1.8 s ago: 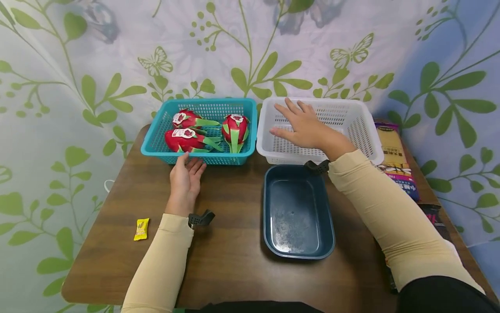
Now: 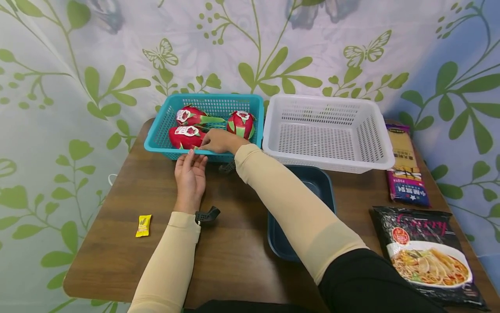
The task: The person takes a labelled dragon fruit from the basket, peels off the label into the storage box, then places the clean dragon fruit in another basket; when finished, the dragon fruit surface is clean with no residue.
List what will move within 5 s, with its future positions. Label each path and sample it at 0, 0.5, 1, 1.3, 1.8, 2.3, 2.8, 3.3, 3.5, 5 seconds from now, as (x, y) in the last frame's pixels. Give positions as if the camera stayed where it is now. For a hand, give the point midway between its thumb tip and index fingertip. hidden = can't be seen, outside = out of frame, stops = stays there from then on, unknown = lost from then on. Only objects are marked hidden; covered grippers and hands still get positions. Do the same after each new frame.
red dragon fruit: (187, 137) (187, 137) (187, 137) (184, 134) (185, 131) (205, 152) (211, 184) (213, 194) (215, 196) (224, 195)
white and red fruit label: (187, 131) (187, 129) (187, 127) (182, 122) (180, 116) (188, 139) (196, 162) (205, 186) (213, 186) (217, 182)
left hand: (192, 151) (191, 150) (191, 151) (191, 151) (190, 152) (188, 153) (188, 155) (188, 156) (189, 156) (221, 180)
right hand: (203, 150) (205, 146) (202, 141) (199, 136) (203, 129) (214, 143) (216, 174) (232, 198) (240, 205) (226, 180)

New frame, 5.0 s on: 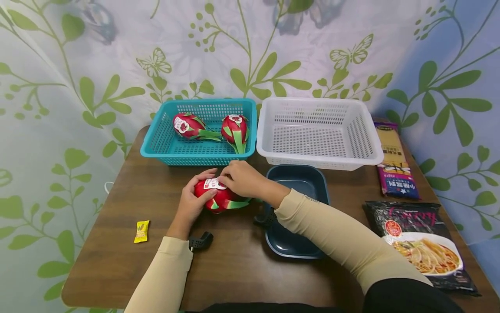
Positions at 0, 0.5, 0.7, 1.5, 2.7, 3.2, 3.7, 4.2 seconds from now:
white and red fruit label: (213, 184) (209, 186) (220, 184) (288, 185) stops
right hand: (222, 181) (216, 180) (228, 178) (296, 183) (358, 157) stops

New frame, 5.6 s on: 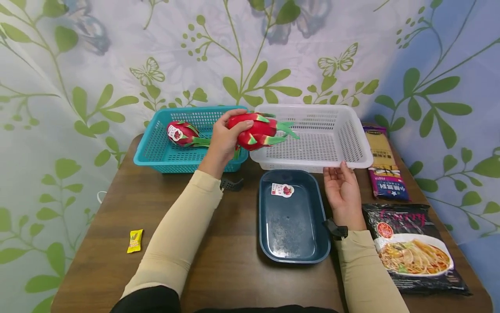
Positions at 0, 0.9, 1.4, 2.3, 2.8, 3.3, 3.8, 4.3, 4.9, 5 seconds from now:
red dragon fruit: (254, 131) (290, 124) (285, 130) stops
left hand: (252, 114) (294, 109) (283, 113) (275, 103) (224, 110) (194, 160) (189, 169) (188, 166) stops

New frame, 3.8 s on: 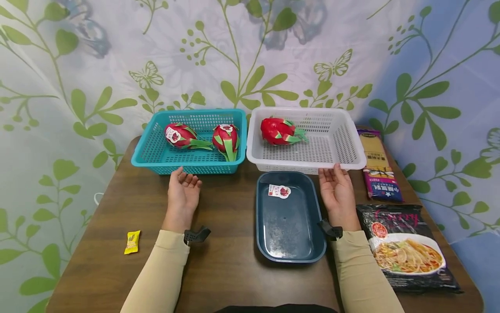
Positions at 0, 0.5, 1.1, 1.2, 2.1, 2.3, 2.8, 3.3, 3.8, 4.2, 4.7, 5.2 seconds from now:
red dragon fruit: (226, 139) (226, 139) (226, 139) (226, 139) (226, 139) (226, 139) (226, 139) (226, 139) (221, 137) (221, 136) (217, 137) (214, 140)
white and red fruit label: (227, 129) (227, 129) (227, 129) (227, 129) (227, 129) (227, 129) (227, 129) (227, 129) (224, 127) (229, 127) (221, 128) (216, 131)
right hand: (341, 161) (341, 161) (341, 161) (341, 162) (337, 166) (331, 161) (272, 143) (233, 137) (223, 139) (222, 136) (224, 136) (220, 141)

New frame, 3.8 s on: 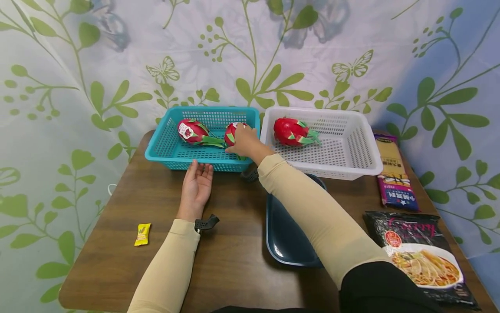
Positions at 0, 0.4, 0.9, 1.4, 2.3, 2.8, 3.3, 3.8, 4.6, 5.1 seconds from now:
red dragon fruit: (234, 135) (233, 133) (229, 135) (226, 137) (218, 120) (217, 122) (211, 163) (220, 191) (219, 196) (222, 197)
white and red fruit label: (237, 125) (242, 125) (233, 126) (228, 128) (220, 109) (218, 109) (208, 150) (215, 181) (212, 190) (215, 191)
right hand: (235, 136) (234, 134) (236, 134) (232, 139) (224, 120) (225, 122) (222, 160) (229, 187) (227, 193) (231, 193)

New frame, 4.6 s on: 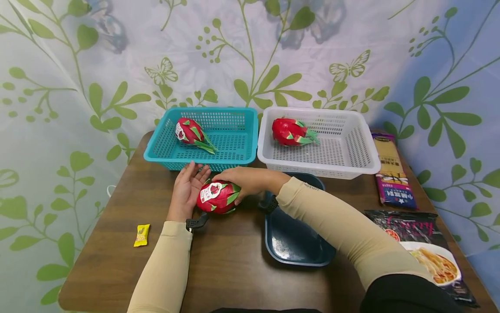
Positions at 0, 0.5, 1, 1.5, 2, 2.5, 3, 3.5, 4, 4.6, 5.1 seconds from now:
white and red fruit label: (211, 191) (215, 192) (220, 193) (221, 197) (218, 201) (254, 188) (284, 200) (287, 209) stops
left hand: (196, 162) (204, 166) (218, 180) (225, 193) (225, 195) (227, 194) (227, 194) (227, 194) (227, 195) (227, 196) (219, 191)
right hand: (226, 194) (230, 194) (234, 194) (230, 194) (224, 199) (261, 185) (292, 198) (298, 197) (330, 169) (343, 163) (344, 164)

